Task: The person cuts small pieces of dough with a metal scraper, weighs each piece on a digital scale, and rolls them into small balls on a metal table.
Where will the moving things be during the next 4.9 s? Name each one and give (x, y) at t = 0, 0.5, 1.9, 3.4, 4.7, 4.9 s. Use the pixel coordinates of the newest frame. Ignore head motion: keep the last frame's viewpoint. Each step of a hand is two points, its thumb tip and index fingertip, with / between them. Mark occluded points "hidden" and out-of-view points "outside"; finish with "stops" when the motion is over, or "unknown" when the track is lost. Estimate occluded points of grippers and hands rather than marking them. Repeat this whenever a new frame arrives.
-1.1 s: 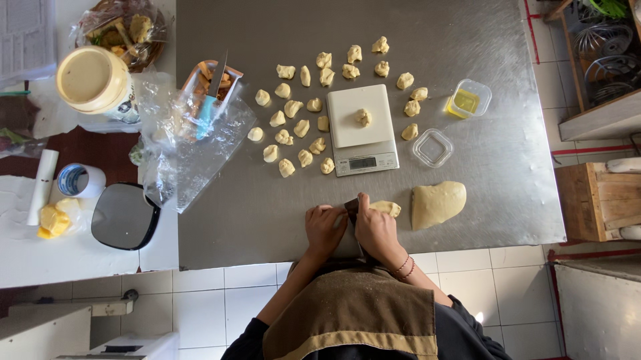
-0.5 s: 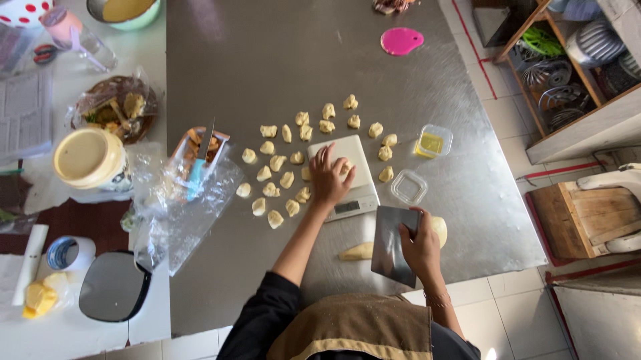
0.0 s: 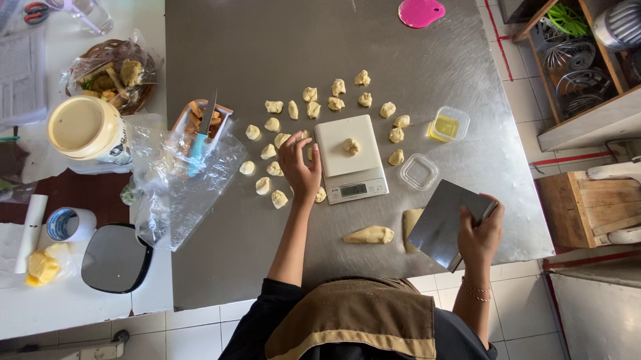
metal dough scraper: (448, 225) (446, 227) (409, 231) (426, 235) (387, 250) (396, 251)
small dough piece: (352, 147) (351, 148) (240, 184) stops
left hand: (316, 146)/(309, 142) (345, 156)/(341, 144) (353, 225)/(350, 210) (371, 235)/(371, 225) (356, 218)/(355, 208) (348, 165)/(340, 146)
right hand: (465, 208)/(481, 197) (463, 211)/(479, 201) (418, 213)/(427, 196) (441, 219)/(455, 213) (395, 232)/(406, 216) (402, 233)/(414, 217)

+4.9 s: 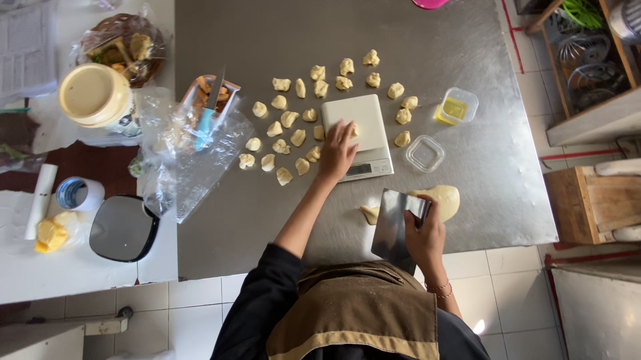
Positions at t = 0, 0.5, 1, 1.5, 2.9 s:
metal dough scraper: (399, 229) (400, 225) (392, 226) (378, 217) (416, 218)
tapered dough strip: (371, 214) (371, 214) (371, 214) (367, 214) (384, 217)
small dough piece: (354, 130) (251, 167) (251, 174) stops
left hand: (355, 143)/(347, 122) (251, 173)/(243, 162) (360, 202)/(360, 191) (368, 220)/(366, 212) (383, 216)/(378, 215)
right hand: (406, 212)/(419, 196) (410, 208)/(422, 194) (400, 207)/(411, 190) (383, 203)/(394, 190) (432, 199)/(444, 193)

